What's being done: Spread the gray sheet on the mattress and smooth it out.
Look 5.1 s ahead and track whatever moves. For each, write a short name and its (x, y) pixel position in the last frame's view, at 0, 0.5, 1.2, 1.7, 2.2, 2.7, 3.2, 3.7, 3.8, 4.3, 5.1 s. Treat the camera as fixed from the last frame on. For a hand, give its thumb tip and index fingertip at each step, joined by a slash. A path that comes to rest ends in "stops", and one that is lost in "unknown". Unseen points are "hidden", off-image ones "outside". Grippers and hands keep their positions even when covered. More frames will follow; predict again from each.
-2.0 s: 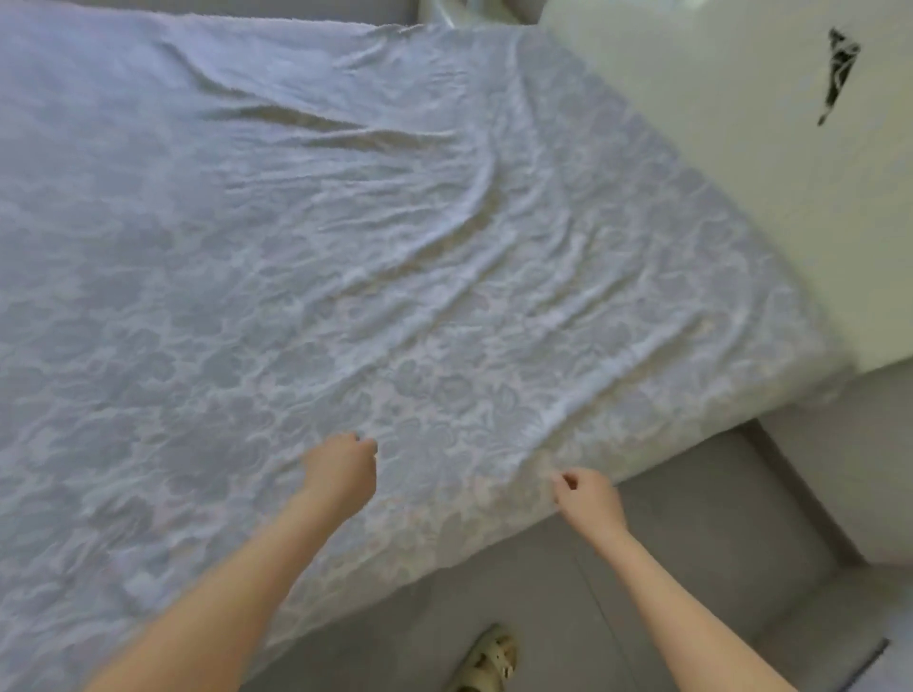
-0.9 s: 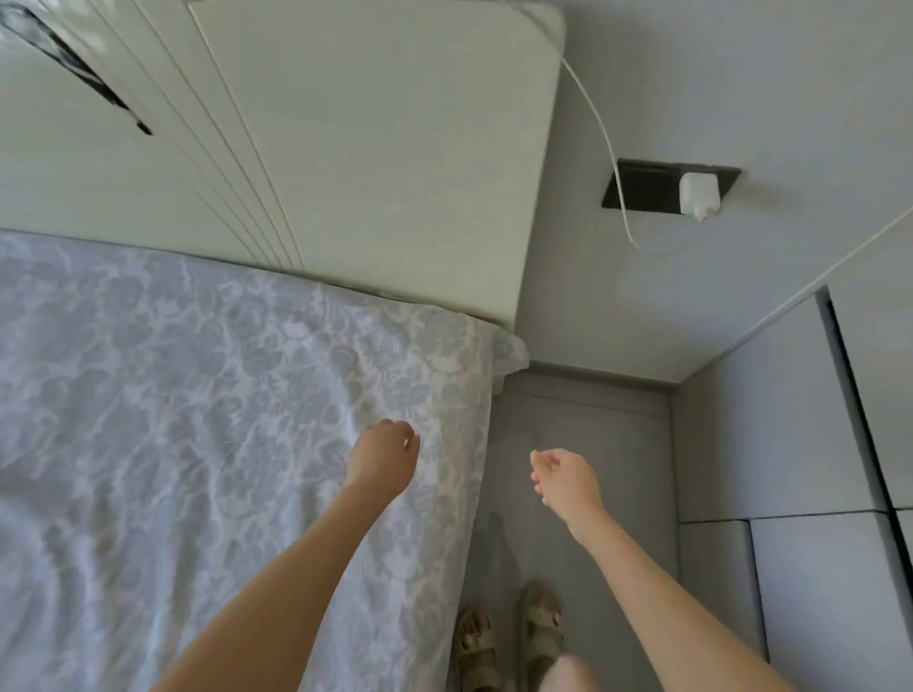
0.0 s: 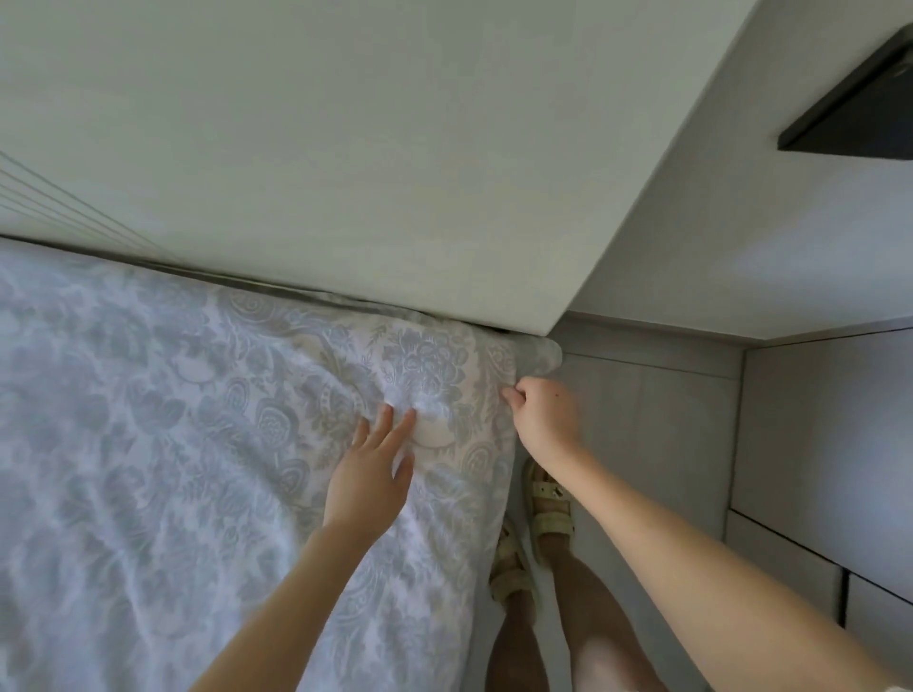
gray floral bed sheet: (242, 471) (262, 456) (297, 426) (295, 427) (272, 427) (201, 488) (172, 527) (185, 535) (196, 527) (199, 519) (266, 496)
left hand: (412, 448)/(413, 400) (410, 380)/(411, 338) (438, 341)/(443, 334) (450, 334)/(442, 328) (397, 323)/(399, 325) (354, 275)/(388, 315) (340, 255)/(364, 325) (377, 249)/(355, 337) (382, 250)/(357, 336) (381, 242)/(366, 334) (403, 334)/(390, 332)
right hand: (503, 382)/(519, 410) (533, 367)/(534, 370) (577, 350)/(572, 367) (529, 346)/(533, 344) (460, 353)/(469, 344) (350, 439)/(401, 385) (310, 346)/(375, 408) (359, 338)/(397, 351) (329, 358)/(412, 382) (389, 403)/(397, 386) (475, 336)/(465, 335)

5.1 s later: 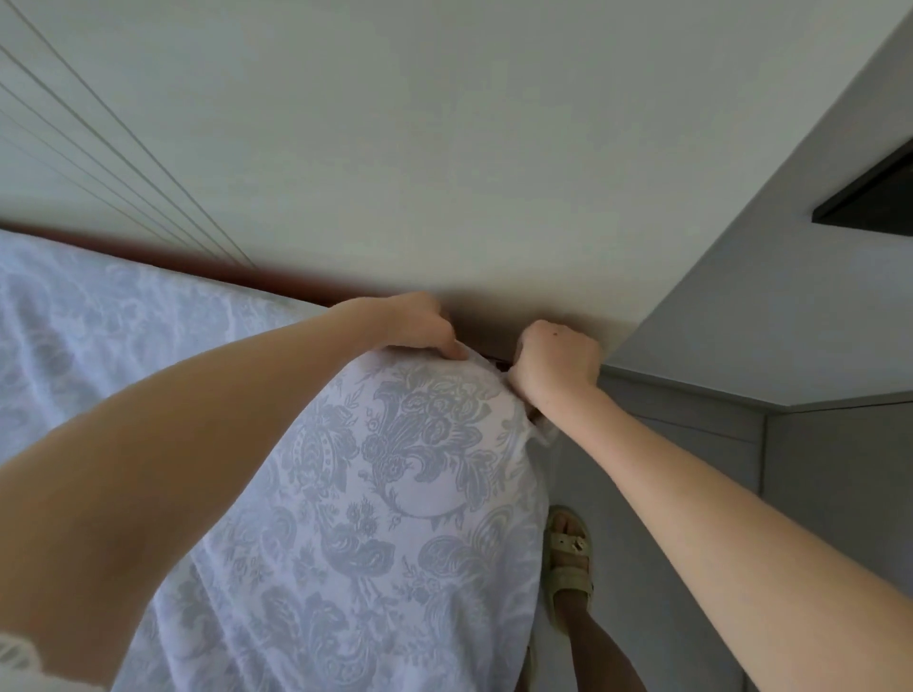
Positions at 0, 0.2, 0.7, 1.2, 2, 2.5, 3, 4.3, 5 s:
gray floral bed sheet: (328, 492) (324, 485) (314, 480) (323, 488) (316, 440) (340, 455) (369, 502) (350, 501) (286, 486)
left hand: (466, 354)/(452, 353) (460, 360)/(457, 350) (439, 312)/(449, 303) (484, 334)/(466, 377) (467, 379)/(465, 377) (488, 436)/(497, 403) (558, 437)/(545, 440) (585, 415)/(566, 414) (382, 511)/(383, 510)
right hand: (528, 362)/(517, 362) (517, 336)/(507, 324) (411, 390)/(453, 362) (488, 406)/(547, 368) (508, 376)/(499, 385) (583, 402)/(570, 409) (541, 502)/(524, 482) (531, 512)/(475, 532) (530, 556)/(477, 559)

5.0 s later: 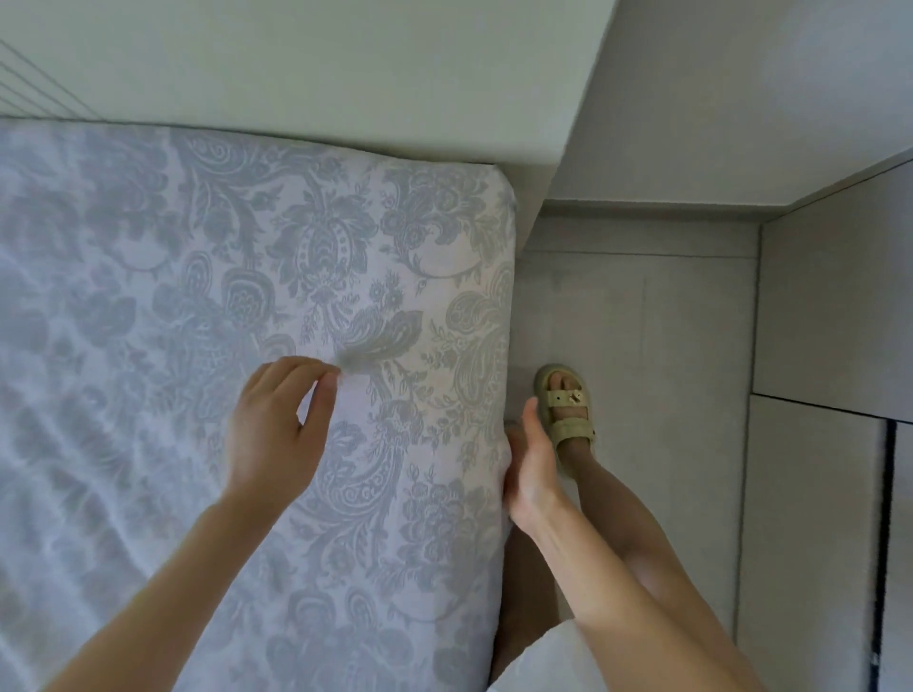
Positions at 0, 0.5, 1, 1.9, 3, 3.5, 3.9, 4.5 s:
gray floral bed sheet: (228, 385) (81, 445) (81, 445) outside outside outside (32, 469) (142, 564)
left hand: (327, 373)/(335, 376) (338, 425)/(346, 395) (319, 630)/(291, 595) (15, 379)/outside outside outside (158, 378)/(135, 373) (372, 476)/(338, 463)
right hand: (523, 399)/(466, 416) (427, 310)/(442, 314) (318, 299)/(333, 261) outside outside (31, 206)/(26, 167) (212, 212)/(236, 166) (383, 255)/(381, 202)

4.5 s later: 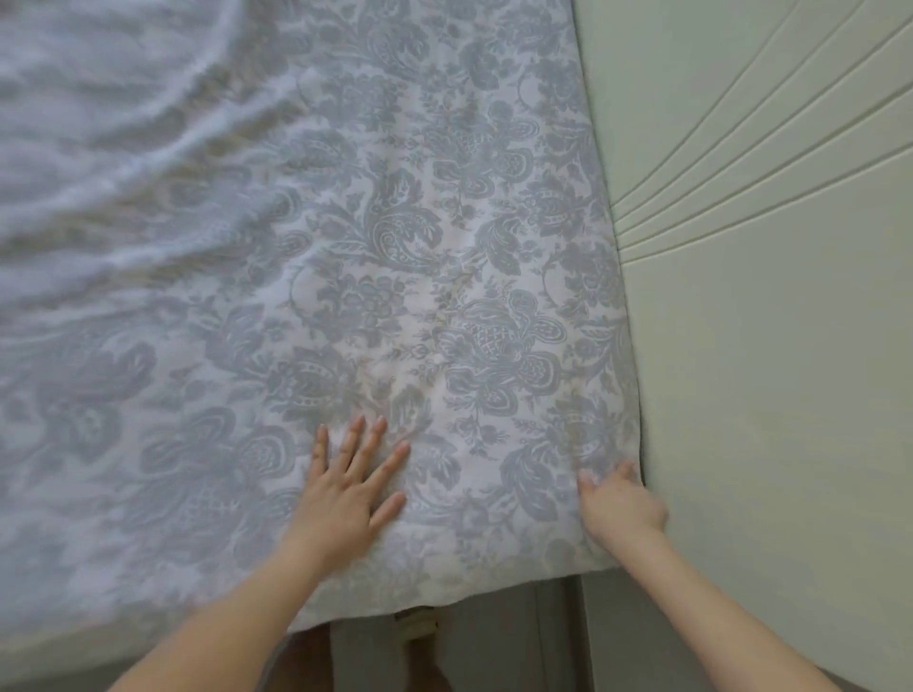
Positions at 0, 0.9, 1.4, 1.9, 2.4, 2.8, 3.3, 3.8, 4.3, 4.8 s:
gray floral bed sheet: (314, 300) outside outside outside outside outside outside outside outside outside
left hand: (401, 485)/(397, 441) outside/(1, 669) outside outside outside outside outside outside outside outside
right hand: (585, 468)/(614, 454) (157, 602)/(148, 602) (116, 629)/(99, 671) outside outside outside outside outside outside outside

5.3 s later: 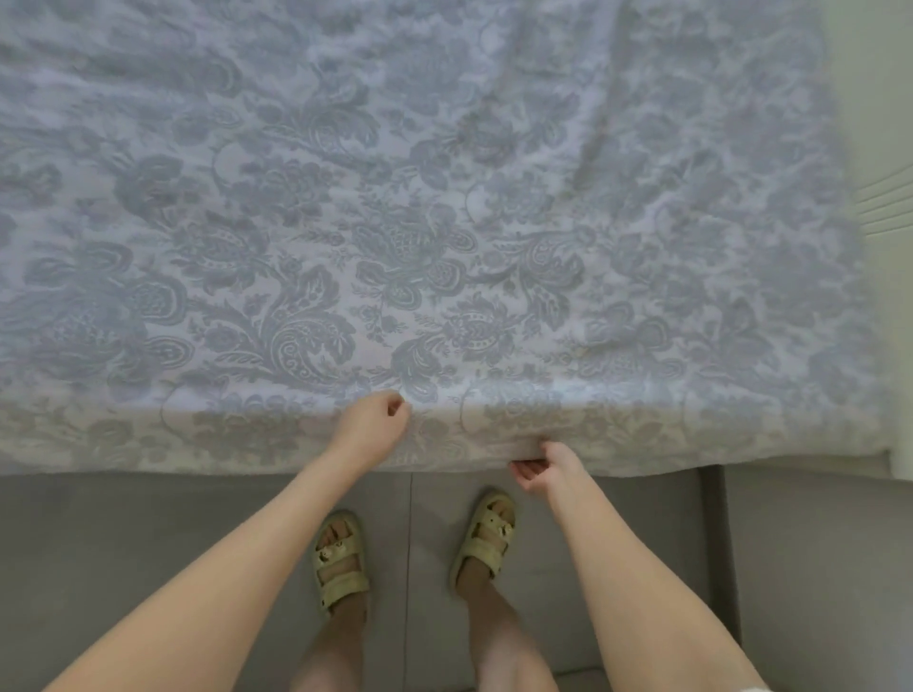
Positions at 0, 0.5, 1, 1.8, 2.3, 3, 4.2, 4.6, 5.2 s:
gray floral bed sheet: (428, 235) (549, 245) (680, 273) (760, 356) (762, 373) (770, 365) (727, 372) (709, 354) (691, 370)
left hand: (405, 402)/(402, 422) (550, 393)/(549, 388) (699, 417)/(713, 412) (780, 459)/(757, 443) (737, 476)/(729, 443) (762, 492)/(745, 450) (709, 480)/(723, 447) (685, 482)/(676, 446) (598, 477)/(595, 439)
right hand: (528, 441)/(520, 446) (572, 445)/(567, 459) (665, 468)/(679, 480) (696, 470)/(689, 462) (717, 475)/(708, 453) (703, 450)/(686, 408) (662, 469)/(640, 419) (640, 461)/(615, 419) (581, 488)/(580, 455)

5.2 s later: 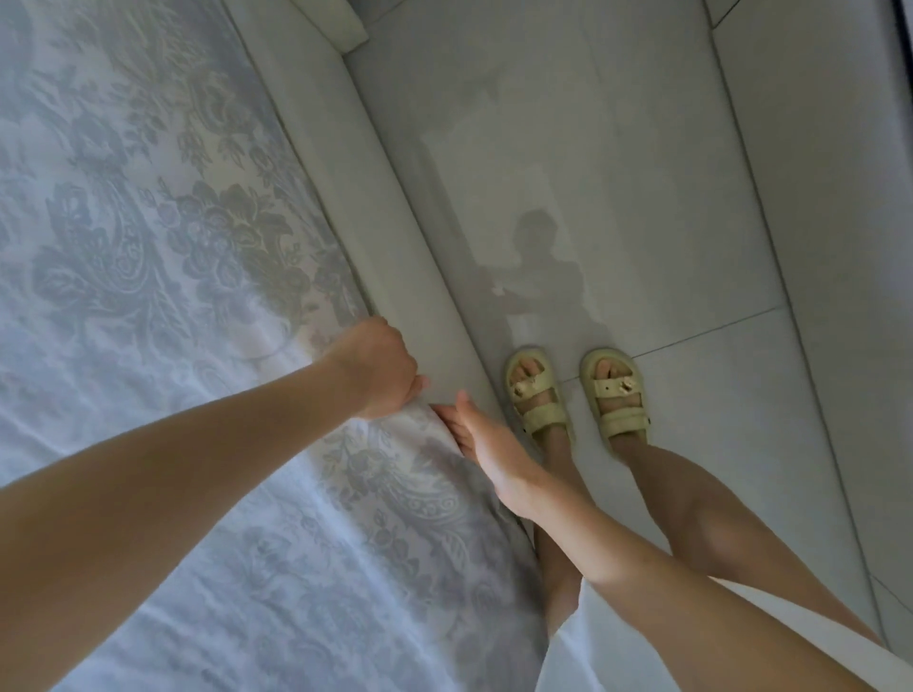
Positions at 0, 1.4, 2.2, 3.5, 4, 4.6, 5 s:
gray floral bed sheet: (200, 357) (259, 532) (266, 505) outside (374, 683) outside outside
left hand: (435, 371)/(390, 375) (415, 388)/(382, 405) (479, 509)/(444, 521) (521, 594)/(478, 593) outside outside outside
right hand: (460, 396)/(418, 413) (471, 462)/(426, 498) (497, 523)/(453, 544) (541, 689)/(500, 678) outside outside outside

